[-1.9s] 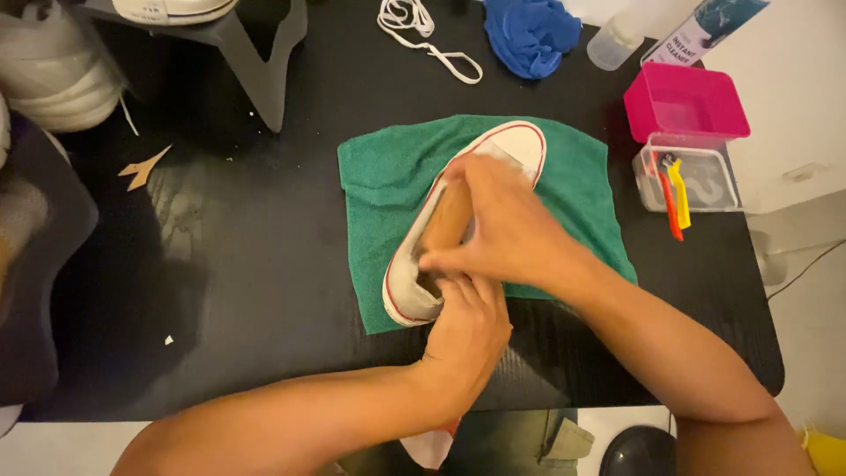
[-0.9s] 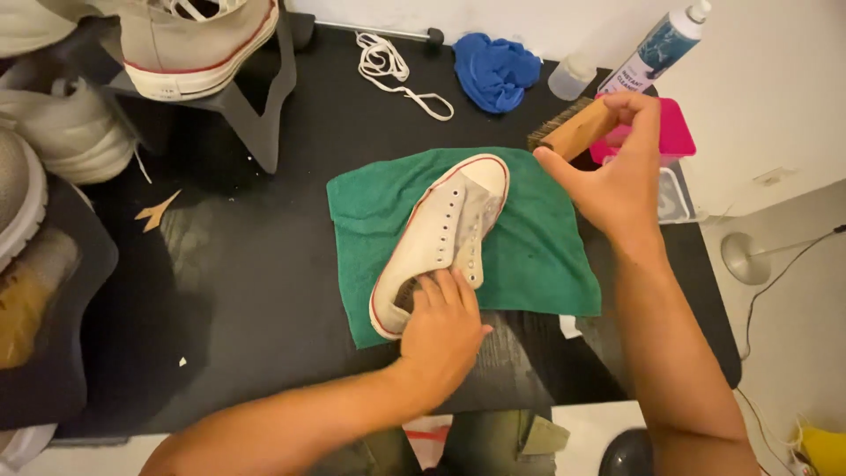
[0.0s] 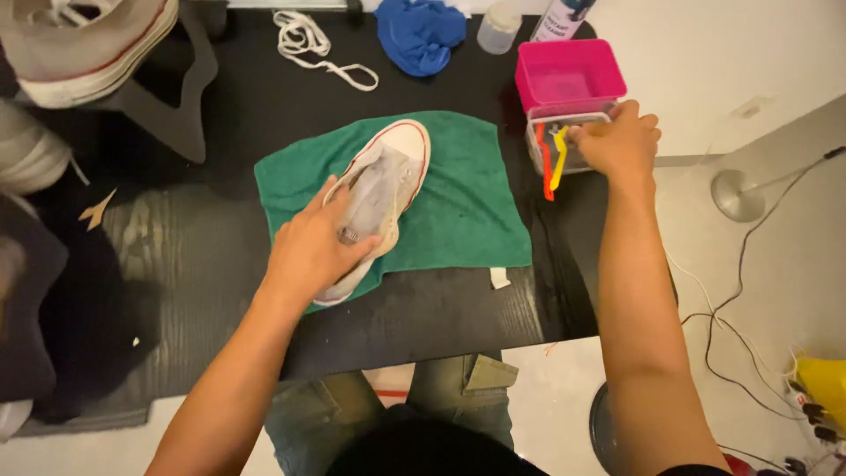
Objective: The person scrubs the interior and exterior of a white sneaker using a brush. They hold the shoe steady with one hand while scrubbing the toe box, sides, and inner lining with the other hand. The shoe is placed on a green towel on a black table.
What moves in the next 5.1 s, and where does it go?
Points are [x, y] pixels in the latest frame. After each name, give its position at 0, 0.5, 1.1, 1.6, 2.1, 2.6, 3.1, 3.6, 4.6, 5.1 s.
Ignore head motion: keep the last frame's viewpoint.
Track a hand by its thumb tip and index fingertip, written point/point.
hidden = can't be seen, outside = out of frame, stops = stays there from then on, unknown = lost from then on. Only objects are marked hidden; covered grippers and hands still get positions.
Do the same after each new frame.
white canvas sneaker without laces: [374, 205] [376, 203] [378, 201] [372, 209] [365, 208] [353, 212] [351, 207] [358, 207] [352, 213] [351, 215]
wooden scrub brush: [591, 128] [611, 121] [628, 114] [630, 113] [409, 149] [385, 152] [372, 210] [400, 146] [365, 176] [371, 179]
left hand: [376, 245]/[348, 191] [380, 248]/[346, 189] [338, 251]/[352, 257] [350, 212]/[355, 206] [361, 262]/[360, 247] [347, 257]/[350, 257] [344, 256]/[345, 257] [338, 254]/[342, 258] [347, 251]/[346, 260] [354, 257]/[350, 258]
right hand: [571, 131]/[613, 118] [577, 128]/[633, 102] [596, 120]/[646, 92] [599, 110]/[653, 90] [389, 179]/[407, 121] [374, 177]/[385, 120] [367, 265]/[365, 175] [396, 178]/[402, 112] [351, 207]/[369, 136] [361, 193]/[374, 138]

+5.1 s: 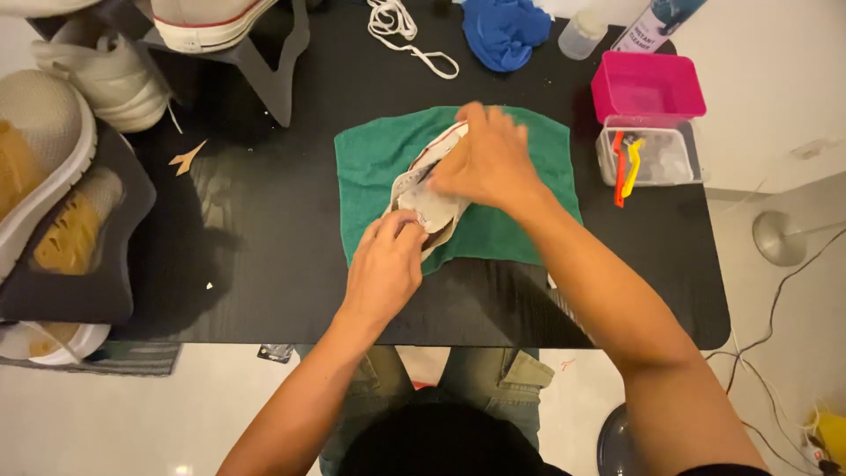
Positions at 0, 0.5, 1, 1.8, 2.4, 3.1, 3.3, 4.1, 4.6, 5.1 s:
wooden scrub brush: [451, 163] [430, 195] [429, 185] [416, 195] [437, 190] [442, 193] [447, 179] [436, 183] [424, 179] [417, 200]
left hand: [425, 236]/[420, 237] [394, 211]/[372, 193] [397, 174]/[387, 183] [395, 182]/[395, 195] [404, 214]/[395, 197] [407, 214]/[395, 198] [406, 213]/[394, 194] [399, 202]/[396, 196] [396, 206]/[401, 196] [395, 205]/[396, 209]
right hand: [440, 175]/[459, 124] [420, 228]/[433, 148] [423, 221]/[448, 124] [409, 224]/[424, 151] [447, 185]/[445, 126] [449, 193]/[441, 120] [452, 188]/[454, 111] [428, 198]/[448, 127] [414, 201]/[436, 127] [410, 236]/[422, 160]

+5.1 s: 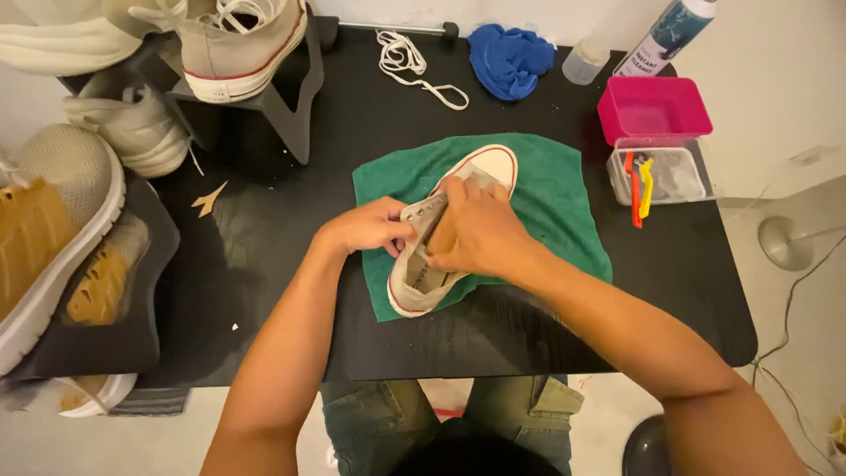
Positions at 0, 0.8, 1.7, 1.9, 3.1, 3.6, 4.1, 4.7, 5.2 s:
wooden scrub brush: [440, 231] [442, 242] [461, 219] [439, 220] [440, 215] [444, 238] [453, 230] [435, 234] [434, 239]
right hand: [435, 268]/[444, 193] [442, 275]/[449, 214] [470, 224]/[471, 187] [436, 240]/[449, 192] [448, 231]/[461, 202] [447, 268]/[458, 214] [459, 228]/[468, 198] [426, 250]/[452, 211] [426, 264]/[447, 210]

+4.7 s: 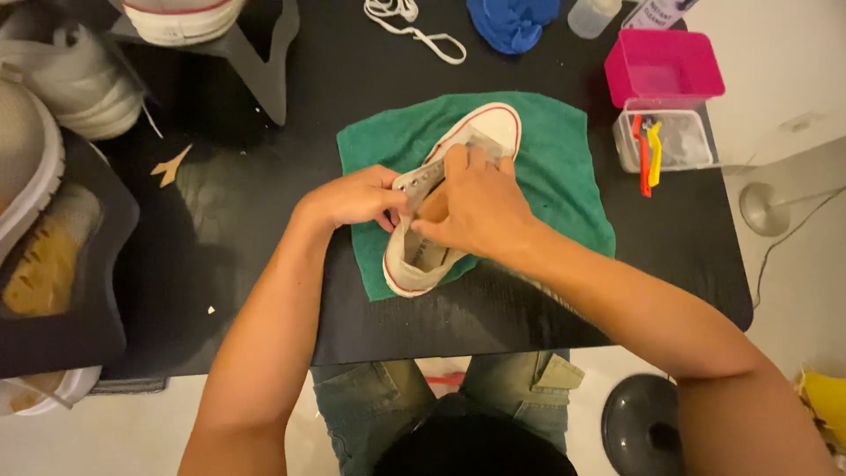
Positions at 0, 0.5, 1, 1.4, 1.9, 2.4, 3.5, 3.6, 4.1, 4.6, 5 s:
white canvas sneaker without laces: [438, 205] [436, 207] [433, 206] [437, 207] [472, 205] [503, 191] [473, 206] [471, 206] [471, 211] [480, 217] [475, 217]
wooden scrub brush: [431, 206] [429, 212] [432, 209] [437, 204] [668, 111] [704, 146] [701, 158] stops
left hand: [417, 209]/[410, 217] [418, 209]/[413, 217] [414, 210]/[410, 218] [417, 211]/[413, 220] [448, 215]/[435, 182] [475, 262]/[468, 228] [418, 237]/[441, 211] [423, 230]/[446, 212] [448, 204]/[448, 204] [473, 218]/[481, 160] [451, 181]/[463, 157]
right hand: [423, 225]/[452, 180] [422, 239]/[446, 179] [436, 221]/[450, 175] [446, 207]/[454, 172] [625, 126]/[702, 86] [669, 151]/[729, 117] [478, 247]/[479, 232] [476, 249]/[481, 234] [464, 225]/[478, 202] [516, 187]/[525, 184] [508, 190]/[523, 193]

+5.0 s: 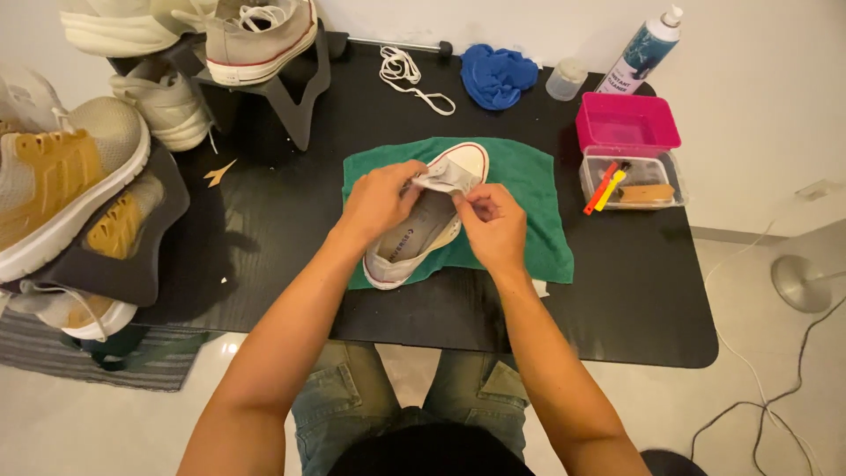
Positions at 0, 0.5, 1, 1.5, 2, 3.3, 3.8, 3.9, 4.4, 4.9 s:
white canvas sneaker without laces: [427, 216] [428, 216] [428, 214] [429, 210] [430, 214] [456, 210] [451, 208] [452, 208] [452, 197] [447, 198]
wooden scrub brush: [645, 193] [645, 193] [645, 193] [645, 193] [645, 193] [645, 193] [643, 192] [642, 189] [671, 165] [665, 169]
left hand: [417, 192]/[428, 174] [390, 208]/[410, 205] [389, 218]/[401, 190] [390, 228]/[403, 199] [399, 248]/[413, 217] [436, 251]/[434, 219] [462, 283]/[416, 225] [459, 278]/[414, 222] [425, 239]/[421, 223] [433, 171]/[441, 172]
right hand: [459, 199]/[470, 202] [442, 243]/[448, 219] [441, 235]/[462, 218] [427, 245]/[459, 217] [443, 240]/[466, 213] [619, 197]/[618, 187] [608, 194]/[675, 181] [612, 189]/[677, 180] [647, 168]/[701, 152] [642, 157]/[691, 157]

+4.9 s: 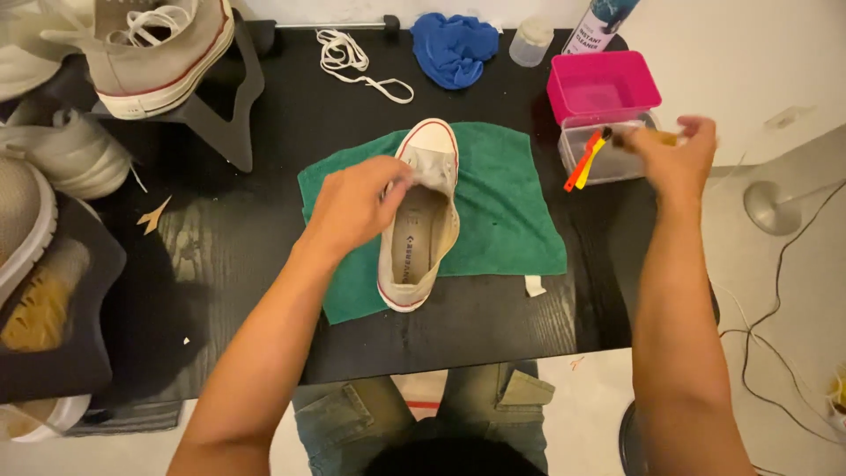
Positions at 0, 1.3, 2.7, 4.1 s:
white canvas sneaker without laces: [419, 216] [399, 218] stops
wooden scrub brush: [650, 139] [400, 221] [387, 246] [395, 242]
left hand: [398, 185]/[408, 183] [380, 203]/[386, 213] [369, 204]/[381, 200] [373, 206]/[386, 206]
right hand: [625, 130]/[676, 123] [397, 254]/[398, 201] [388, 287]/[392, 241] [393, 278]/[395, 237]

